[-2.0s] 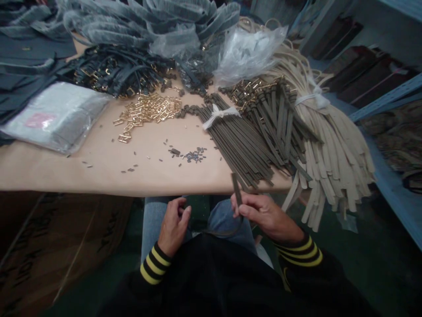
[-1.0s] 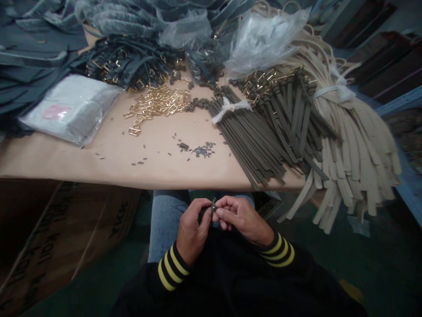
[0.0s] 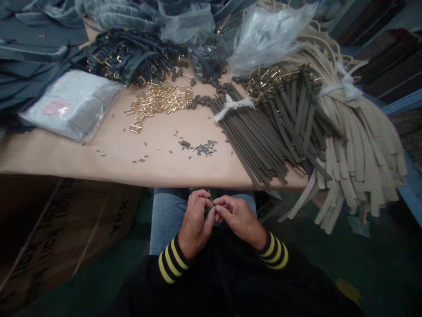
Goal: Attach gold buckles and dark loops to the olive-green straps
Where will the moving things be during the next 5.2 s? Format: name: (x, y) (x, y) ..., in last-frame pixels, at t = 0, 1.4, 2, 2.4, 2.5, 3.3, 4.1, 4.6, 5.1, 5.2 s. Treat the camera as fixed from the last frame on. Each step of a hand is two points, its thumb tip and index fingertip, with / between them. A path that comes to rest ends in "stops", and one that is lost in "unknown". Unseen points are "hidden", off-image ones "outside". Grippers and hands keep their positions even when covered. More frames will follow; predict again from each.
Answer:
olive-green strap: (212, 207) (211, 209) (213, 211) (213, 216) (212, 217) (219, 208) (217, 197) (216, 188) (217, 193) (216, 193)
handful of dark loops: (201, 101) (201, 101) (201, 101) (201, 101) (201, 101) (201, 101) (201, 101) (195, 100) (188, 135) (188, 135)
left hand: (210, 209)/(213, 211) (211, 219)/(211, 223) (212, 220)/(212, 218) (210, 220)/(210, 227) (210, 222)/(209, 232) (198, 197)/(196, 212) (197, 152)/(203, 154) (201, 103)/(205, 104) (155, 115)/(157, 114) (168, 131)/(170, 132)
right hand: (214, 208)/(211, 209) (210, 209)/(213, 213) (217, 217)/(204, 203) (215, 219)/(206, 217) (215, 217)/(207, 219) (228, 212)/(224, 213) (215, 193)/(220, 208) (217, 187)/(220, 200) (218, 192)/(219, 203) (218, 193)/(217, 202)

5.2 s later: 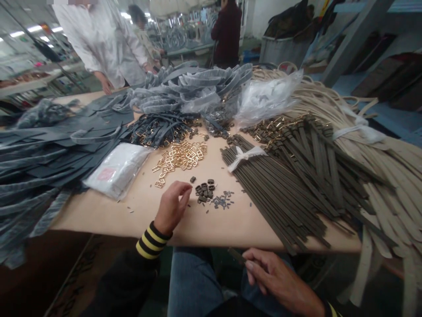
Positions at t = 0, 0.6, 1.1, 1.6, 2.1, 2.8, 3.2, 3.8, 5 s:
olive-green strap: (242, 260) (244, 264) (246, 261) (247, 258) (246, 285) (239, 264) (239, 255) (255, 255) (260, 276)
dark loop: hidden hidden (198, 186) (216, 228) (242, 284) (241, 266) (241, 256) (258, 259) (269, 285)
gold buckle: (160, 184) (160, 184) (160, 184) (160, 184) (160, 184) (160, 184) (160, 184) (246, 271) (246, 278)
left hand: (189, 190)/(191, 190) (195, 206)/(194, 207) (199, 188)/(201, 189) (217, 227)/(209, 229) (244, 279)/(234, 271) (201, 226)/(204, 228) (161, 186)/(163, 187) (245, 282)/(251, 283) (251, 284)/(244, 288)
right hand: (244, 262)/(245, 273) (244, 265)/(244, 277) (247, 263)/(249, 276) (250, 260)/(252, 274) (247, 287)/(251, 305) (239, 268)/(247, 283) (239, 257)/(246, 273) (247, 261)/(253, 276) (250, 287)/(254, 293)

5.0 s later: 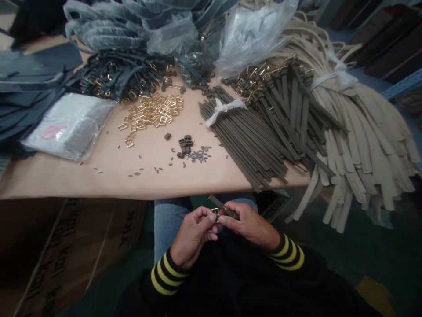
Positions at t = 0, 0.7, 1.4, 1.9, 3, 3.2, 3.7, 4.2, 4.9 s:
olive-green strap: (228, 210) (226, 214) (227, 227) (228, 227) (223, 220) (223, 221) (217, 218) (215, 220) (216, 222)
gold buckle: (216, 213) (218, 218) (213, 221) (218, 223) (219, 220) (220, 220) (221, 221) (220, 224) (220, 227)
left hand: (219, 215)/(214, 220) (218, 215)/(213, 226) (217, 212)/(213, 221) (218, 214)/(216, 223) (216, 211)/(214, 222) (213, 210)/(212, 221) (220, 217)/(216, 224) (221, 224)/(218, 227) (219, 223)/(216, 227)
right hand: (219, 218)/(223, 222) (222, 218)/(222, 222) (231, 228)/(230, 234) (229, 228)/(232, 235) (220, 224)/(222, 225) (219, 222)/(222, 224) (220, 221)/(222, 225) (219, 222)/(222, 226) (215, 226)/(220, 225)

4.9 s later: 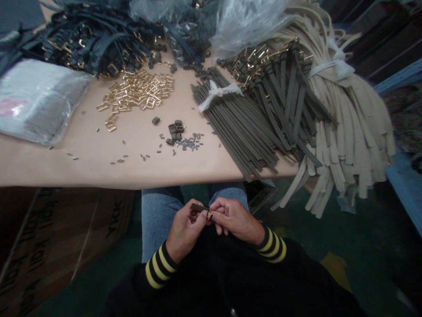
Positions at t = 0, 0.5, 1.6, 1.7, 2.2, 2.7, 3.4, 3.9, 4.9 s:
olive-green strap: (205, 211) (216, 218) (220, 221) (220, 221) (217, 220) (214, 226) (201, 215) (203, 205) (210, 207)
gold buckle: (209, 216) (214, 220) (210, 222) (209, 223) (209, 224) (206, 226) (200, 216) (200, 213) (199, 209)
dark loop: hidden hidden hidden hidden hidden hidden hidden (172, 129) (207, 205)
left hand: (209, 212)/(206, 216) (210, 220)/(219, 221) (211, 222)/(207, 216) (212, 222)/(210, 218) (211, 225)/(207, 223) (206, 225)/(201, 221) (200, 211)/(200, 217) (192, 205)/(194, 212) (200, 206)/(199, 214)
right hand: (204, 215)/(209, 214) (213, 218)/(215, 218) (213, 222)/(213, 221) (212, 225)/(214, 224) (209, 226)/(212, 227) (218, 226)/(217, 228) (209, 215)/(203, 218) (177, 131)/(173, 131) (211, 212)/(215, 212)

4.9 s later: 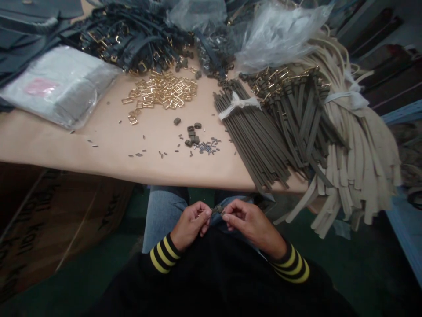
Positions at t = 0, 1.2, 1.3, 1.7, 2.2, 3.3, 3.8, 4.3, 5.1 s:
olive-green strap: (222, 211) (228, 209) (228, 210) (226, 215) (225, 217) (221, 219) (221, 218) (224, 219) (228, 225)
gold buckle: (211, 212) hidden hidden hidden (214, 220) (205, 222) (205, 220) (206, 220) (209, 223)
dark loop: (220, 210) (218, 211) (218, 212) (218, 217) (217, 220) (216, 219) (214, 218) (217, 221) (221, 224)
left hand: (213, 209)/(209, 218) (216, 213)/(211, 220) (215, 213)/(211, 221) (215, 214)/(210, 222) (212, 214)/(212, 216) (215, 223)/(211, 224) (215, 221)/(210, 218) (216, 221)/(217, 223) (218, 224)/(217, 228)
right hand: (224, 217)/(227, 218) (221, 215)/(225, 216) (220, 217)/(224, 217) (220, 219)/(219, 215) (219, 219)/(217, 217) (220, 226)/(212, 218) (219, 220)/(219, 223) (225, 222)/(220, 224) (226, 232)/(226, 233)

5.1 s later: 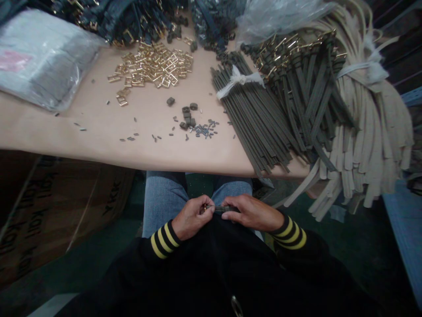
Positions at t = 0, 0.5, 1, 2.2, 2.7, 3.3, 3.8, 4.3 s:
olive-green strap: (224, 209) (221, 208) (217, 209) (317, 76) hidden hidden hidden hidden
olive-green strap: hidden hidden hidden hidden (264, 102) (285, 109) (216, 197) (210, 201)
left hand: (214, 208)/(213, 212) (212, 207)/(211, 211) (211, 206)/(211, 212) (186, 136)/(188, 136) (187, 138)/(188, 137) (186, 139)/(190, 139) (201, 179)/(203, 195) (208, 189)/(203, 202)
right hand: (222, 216)/(223, 216) (224, 210)/(229, 220) (218, 211)/(223, 218) (313, 65)/(314, 63) (263, 95)/(261, 95) (275, 114)/(274, 119) (221, 201)/(221, 203) (214, 205)/(211, 201)

